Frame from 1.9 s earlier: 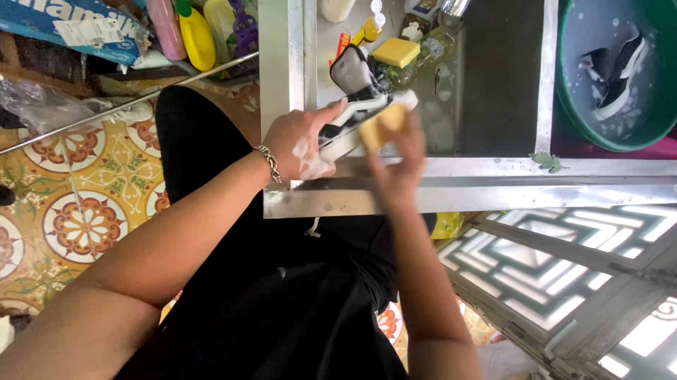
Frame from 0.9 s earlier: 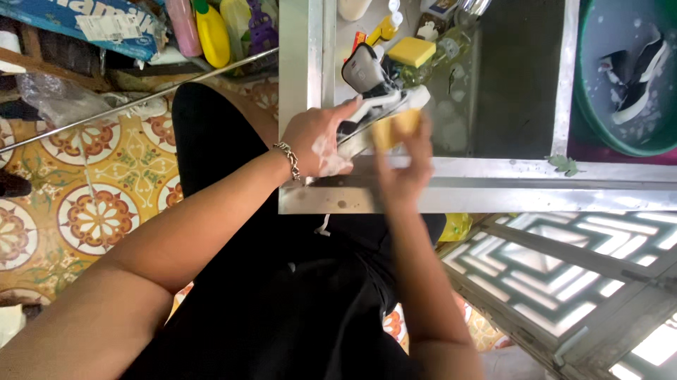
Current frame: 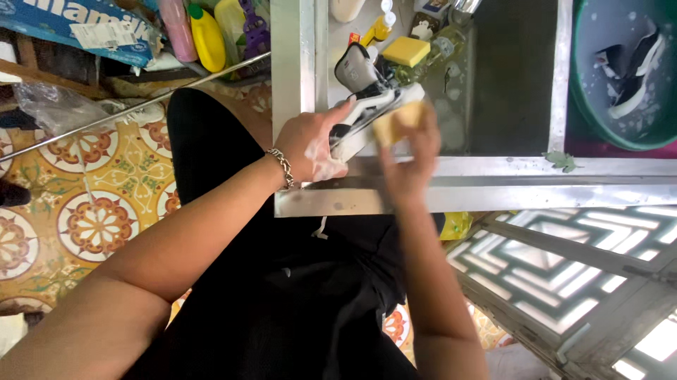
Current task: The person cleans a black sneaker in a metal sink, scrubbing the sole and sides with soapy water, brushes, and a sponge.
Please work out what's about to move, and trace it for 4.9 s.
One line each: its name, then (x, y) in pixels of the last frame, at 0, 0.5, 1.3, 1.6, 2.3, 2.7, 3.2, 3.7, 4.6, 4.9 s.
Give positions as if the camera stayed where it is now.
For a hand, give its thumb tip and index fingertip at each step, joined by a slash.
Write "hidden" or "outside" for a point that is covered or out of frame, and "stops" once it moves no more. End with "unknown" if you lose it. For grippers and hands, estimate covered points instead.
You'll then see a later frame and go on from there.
black and white sneaker: (372, 109) (376, 106) (367, 122) (383, 119) (383, 117) (384, 117) (370, 124) (410, 128) (381, 154) (385, 164)
yellow scrub brush: (399, 123) (367, 142) (407, 152) (409, 168) (421, 168) (402, 177) (406, 161) (493, 162) (441, 162) (463, 160)
left hand: (341, 174)/(351, 106) (341, 177)/(352, 104) (363, 192)/(372, 118) (393, 194)/(403, 122) (393, 192)/(402, 129) (391, 196)/(399, 135) (367, 194)/(355, 146) (405, 165)/(392, 137) (439, 137)/(416, 133) (442, 144)/(422, 142)
right hand: (371, 141)/(390, 122) (359, 155)/(377, 132) (391, 163)/(414, 142) (382, 178)/(406, 163) (397, 179)/(419, 164) (386, 185)/(405, 172) (410, 176)/(416, 158) (509, 184)/(498, 155) (420, 172)/(444, 159) (439, 170)/(460, 157)

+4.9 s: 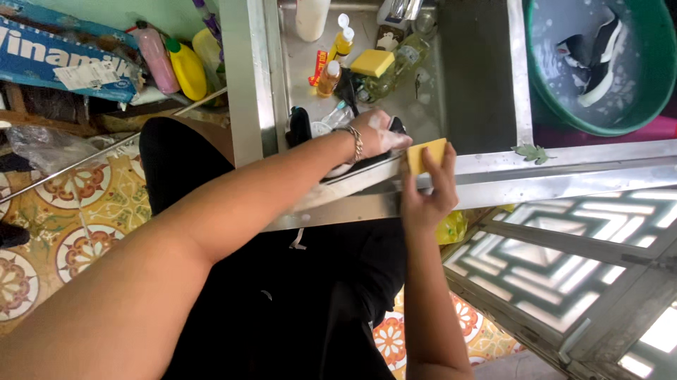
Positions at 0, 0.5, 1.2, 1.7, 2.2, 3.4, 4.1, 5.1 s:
black and white sneaker: (358, 169) (348, 171) (353, 170) (354, 175) (350, 171) (341, 172) (337, 171) (331, 168)
yellow scrub brush: (426, 156) (365, 188) (399, 169) (409, 170) (371, 187) (362, 186) (356, 178) (357, 175)
left hand: (410, 143)/(391, 144) (407, 140)/(392, 143) (410, 139)/(392, 140) (410, 138)/(391, 139) (402, 131)/(384, 133) (401, 135)/(384, 137) (401, 131)/(382, 132) (399, 132)/(377, 134)
right hand: (405, 169)/(422, 153) (359, 192)/(375, 179) (379, 185)/(393, 170) (383, 186)/(397, 172) (360, 189)/(377, 179) (359, 199)/(367, 185) (346, 188)/(357, 175) (347, 188)/(361, 171)

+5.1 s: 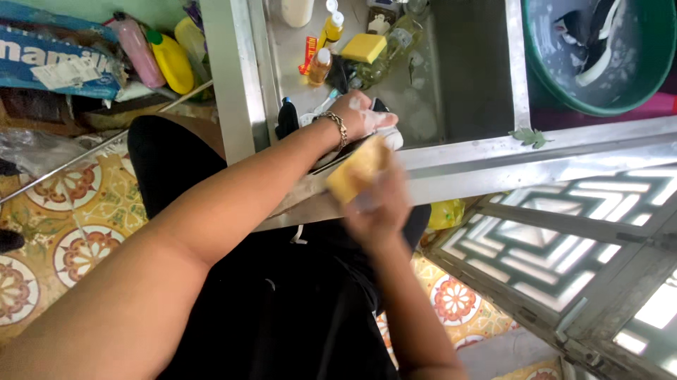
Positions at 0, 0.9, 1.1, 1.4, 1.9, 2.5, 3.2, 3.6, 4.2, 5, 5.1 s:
black and white sneaker: (330, 160) (334, 149) (331, 143) (342, 130) (325, 126) (309, 127) (308, 128) (304, 130) (305, 137) (310, 133) (305, 132)
yellow scrub brush: (358, 169) (374, 158) (379, 156) (384, 159) (336, 184) (355, 153) (319, 178) (310, 189) (342, 153) (344, 153) (304, 189)
left hand: (398, 122)/(376, 124) (279, 214)/(289, 153) (301, 206)/(294, 155) (350, 199)/(356, 161) (339, 187)/(344, 148) (329, 184)/(321, 148) (332, 192)/(330, 153) (320, 202)/(320, 160) (319, 196)/(314, 162) (318, 199)/(315, 169) (314, 200)/(312, 168)
right hand: (348, 182)/(362, 165) (353, 176)/(372, 153) (357, 170)/(379, 147) (361, 174)/(388, 153) (319, 197)/(338, 176) (335, 175)/(348, 156) (306, 196)/(315, 176) (310, 197)/(320, 180) (323, 172)/(340, 152) (323, 177)/(336, 157) (304, 197)/(312, 179)

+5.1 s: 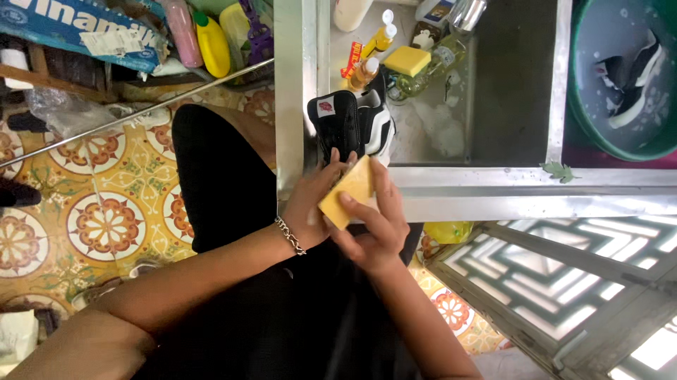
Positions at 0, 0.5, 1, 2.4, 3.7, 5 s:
black and white sneaker: (352, 137) (357, 136) (354, 135) (350, 142) (384, 151) (403, 155)
yellow scrub brush: (348, 193) (405, 153) (363, 184) (396, 151) (427, 204) (485, 197)
left hand: (349, 202)/(352, 172) (362, 195)/(357, 164) (361, 192)/(352, 161) (348, 199)/(334, 175) (409, 206)/(419, 183) (445, 213)/(445, 173)
right hand: (346, 200)/(358, 184) (380, 171)/(396, 155) (353, 194)/(364, 179) (373, 165)/(390, 150) (401, 210)/(429, 198) (449, 210)/(484, 194)

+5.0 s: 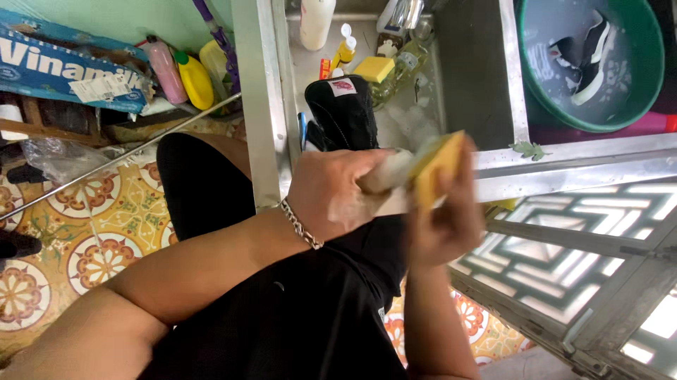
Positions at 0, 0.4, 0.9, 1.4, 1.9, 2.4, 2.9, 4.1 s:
black and white sneaker: (354, 142) (353, 138) (355, 135) (356, 119) (358, 114) (352, 118) (336, 118) (299, 123)
yellow scrub brush: (436, 171) (455, 163) (441, 172) (454, 146) (453, 133) (432, 133) (413, 128) hidden
left hand: (402, 191)/(395, 153) (424, 179)/(419, 145) (443, 172)/(430, 147) (428, 171)/(419, 134) (424, 148)/(413, 122) (402, 148)/(391, 120) (372, 144)/(355, 113) (299, 93)/(289, 59)
right hand: (406, 189)/(434, 168) (427, 175)/(458, 157) (418, 184)/(449, 165) (415, 165)/(453, 148) (421, 149)/(457, 131) (406, 143)/(439, 126) (385, 144)/(413, 128) (334, 148)/(331, 139)

